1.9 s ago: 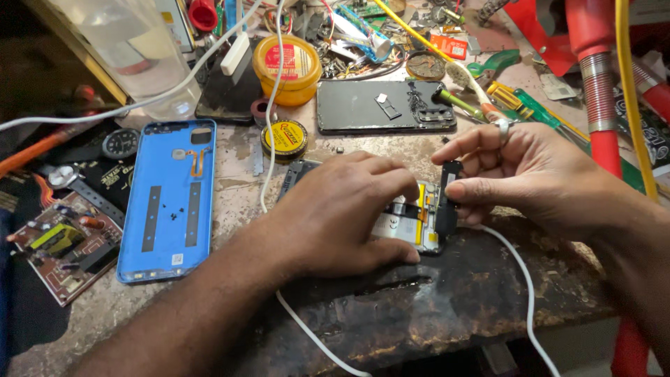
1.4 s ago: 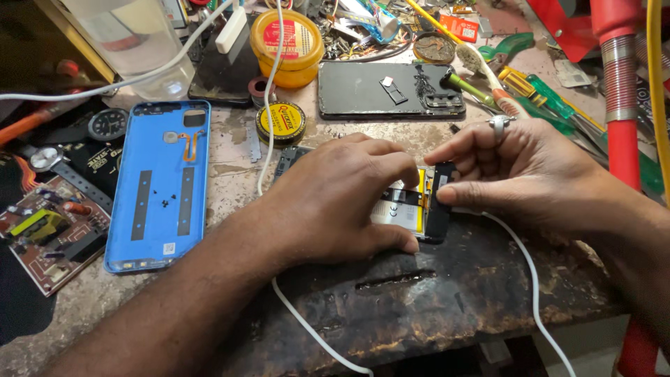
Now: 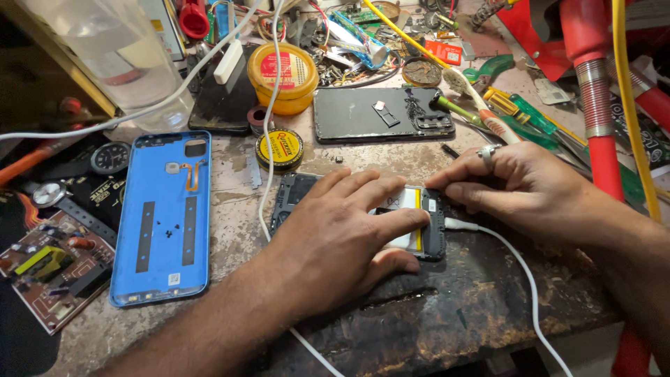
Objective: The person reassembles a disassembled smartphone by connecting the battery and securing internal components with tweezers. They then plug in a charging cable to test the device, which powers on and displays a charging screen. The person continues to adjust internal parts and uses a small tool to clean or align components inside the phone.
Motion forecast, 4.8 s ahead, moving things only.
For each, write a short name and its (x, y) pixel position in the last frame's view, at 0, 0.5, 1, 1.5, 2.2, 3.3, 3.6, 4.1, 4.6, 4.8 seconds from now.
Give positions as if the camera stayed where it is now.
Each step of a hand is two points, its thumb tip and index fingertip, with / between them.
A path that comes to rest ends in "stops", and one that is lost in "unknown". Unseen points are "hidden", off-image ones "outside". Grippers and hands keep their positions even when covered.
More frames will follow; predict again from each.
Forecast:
small black plastic speaker cover: (434, 223) (433, 226) (432, 217) (427, 208) (428, 224) stops
blue phone back cover: (162, 218) (162, 218) (162, 218) (162, 218) (162, 218) (162, 218) (193, 208) (194, 203) (199, 192) (239, 193)
green precision screwdriver: (461, 112) (461, 112) (461, 112) (461, 112) (452, 112) (470, 110) (462, 130) (451, 135) (452, 132) (458, 122)
left hand: (417, 267)/(423, 217) (414, 266)/(430, 226) (409, 264)/(446, 238) (413, 273)/(448, 244) (442, 349)/(432, 249) (149, 274)/(98, 249) (166, 281)/(143, 244) (182, 324)/(185, 291) (206, 299)/(193, 278) (256, 299)/(255, 283)
right hand: (450, 196)/(430, 189) (443, 205)/(432, 195) (452, 205)/(436, 195) (469, 220)/(444, 212) (457, 120)/(460, 111) (458, 127)/(459, 111) (448, 149)/(449, 124) (440, 152)/(440, 128) (438, 149)/(438, 132) (438, 140)/(437, 137)

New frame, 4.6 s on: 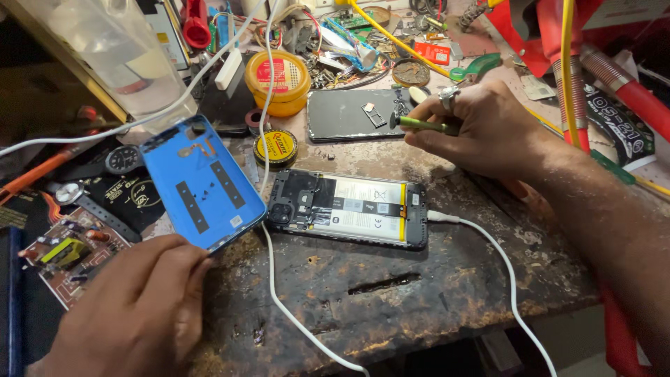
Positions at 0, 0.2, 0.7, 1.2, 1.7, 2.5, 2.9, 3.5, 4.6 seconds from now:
blue phone back cover: (202, 184) (235, 183) (371, 104) (401, 109) (362, 112) (361, 107) (359, 106) (353, 107) (353, 107)
green precision screwdriver: (431, 126) (434, 117) (439, 90) (453, 70) (397, 63) (460, 85) (473, 72) (415, 57) (409, 65)
white and orange toothbrush: (509, 185) (509, 185) (509, 185) (509, 185) (509, 185) (450, 117) (462, 97) hidden (422, 96)
left hand: (206, 273)/(195, 254) (247, 267)/(245, 254) (415, 184)/(408, 182) (351, 185)/(334, 154) (365, 244)/(336, 163) (322, 124)/(324, 126) (323, 122)/(326, 125) (344, 152)/(346, 148) (381, 150)/(368, 133)
right hand: (414, 140)/(415, 126) (409, 132)/(412, 130) (421, 115)/(417, 112) (436, 93)/(430, 88) (389, 87)/(393, 75) (443, 117)/(459, 104) (463, 98)/(467, 90) (408, 79)/(453, 8) (406, 83)/(449, 8)

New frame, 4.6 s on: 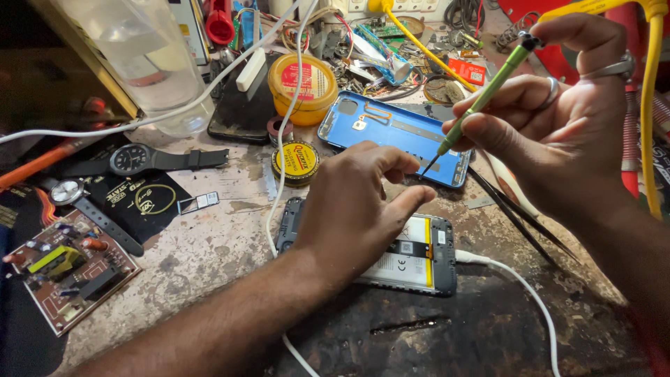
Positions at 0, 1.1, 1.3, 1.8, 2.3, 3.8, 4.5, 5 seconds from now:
opened smartphone with exposed battery: (373, 249) (373, 249) (365, 248) (367, 243) (368, 242) (358, 243) (354, 239) (345, 237)
green precision screwdriver: (479, 103) (509, 119) (507, 144) (484, 162) (489, 180) (471, 179) (474, 165) (466, 101)
left hand: (427, 192)/(413, 171) (440, 202)/(430, 174) (436, 265)/(428, 246) (461, 356)/(417, 244) outside/(442, 242) (436, 305)/(434, 246) (442, 308)/(430, 254) (431, 307)/(425, 240)
right hand: (467, 120)/(534, 42) (491, 147)/(549, 54) (498, 166)/(557, 79) (482, 192)/(526, 113) (494, 186)/(539, 133) (468, 210)/(510, 144) (467, 190)/(510, 119) (441, 128)/(507, 62)

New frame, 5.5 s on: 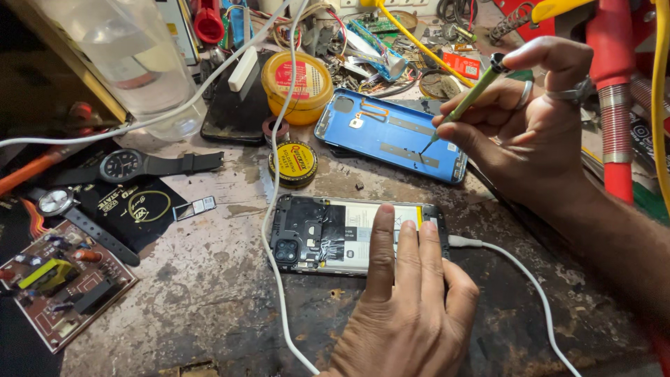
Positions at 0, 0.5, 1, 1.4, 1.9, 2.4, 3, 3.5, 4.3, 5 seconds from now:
green precision screwdriver: (464, 105) (476, 115) (463, 149) (459, 150) (460, 157) (486, 171) (476, 185) (474, 177) (471, 181) (479, 190)
left hand: (456, 301)/(428, 267) (454, 308)/(433, 258) (459, 309)/(433, 257) (456, 308)/(433, 256) (454, 303)/(428, 255) (451, 312)/(435, 254) stops
right hand: (444, 133)/(502, 68) (467, 153)/(514, 62) (466, 180)/(486, 95) (462, 181)/(485, 100) (462, 190)/(492, 110) (478, 194)/(523, 126) (473, 215)/(511, 145) (473, 207)/(514, 142) (474, 205)/(511, 149) (473, 210)/(525, 146)

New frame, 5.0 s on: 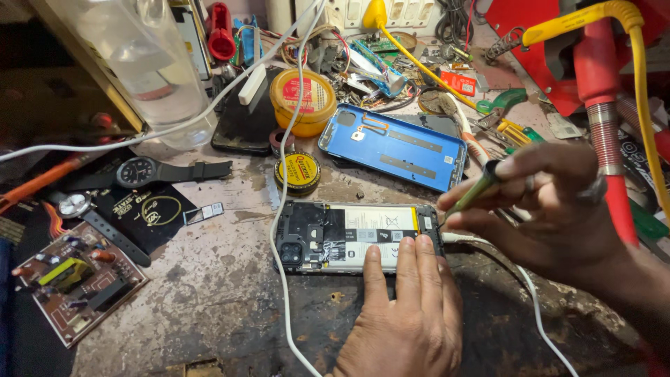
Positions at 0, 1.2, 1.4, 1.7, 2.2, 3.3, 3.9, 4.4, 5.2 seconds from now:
green precision screwdriver: (469, 196) (475, 106) (483, 161) (474, 174) (460, 192) (457, 194) (457, 196) (484, 174) (513, 182)
left hand: (446, 310)/(433, 260) (433, 306)/(426, 264) (427, 304)/(424, 269) (422, 308)/(422, 278) (421, 308)/(422, 279) (424, 313)/(421, 284) (423, 312)/(420, 286) (473, 322)/(431, 277) (459, 258)/(448, 246)
right hand: (465, 216)/(510, 155) (456, 129)/(514, 65) (478, 172)/(515, 97) (468, 194)/(495, 121) (457, 222)/(476, 139) (451, 221)/(473, 138) (453, 225)/(473, 141) (477, 201)/(511, 118) (491, 211)/(539, 135)

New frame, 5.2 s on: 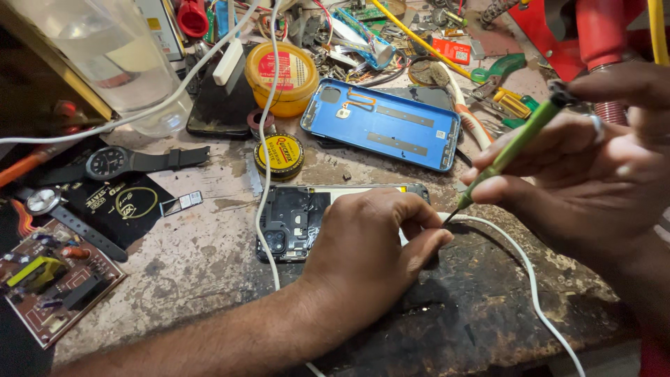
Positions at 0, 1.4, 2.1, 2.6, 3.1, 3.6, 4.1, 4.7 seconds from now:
green precision screwdriver: (505, 155) (498, 160) (474, 181) (471, 183) (466, 185) (467, 188) (458, 195) (460, 201)
left hand: (448, 238)/(437, 226) (448, 236)/(430, 218) (414, 254)/(399, 215) (415, 258)/(397, 222) (415, 257)/(402, 214) (417, 260)/(418, 238) (408, 261)/(409, 236) (414, 258)/(415, 235)
right hand: (481, 187)/(532, 102) (481, 185)/(549, 87) (473, 215)/(524, 133) (472, 216)/(520, 135) (465, 214)/(516, 137) (465, 209)/(518, 136) (452, 218)/(502, 153) (455, 232)/(503, 166)

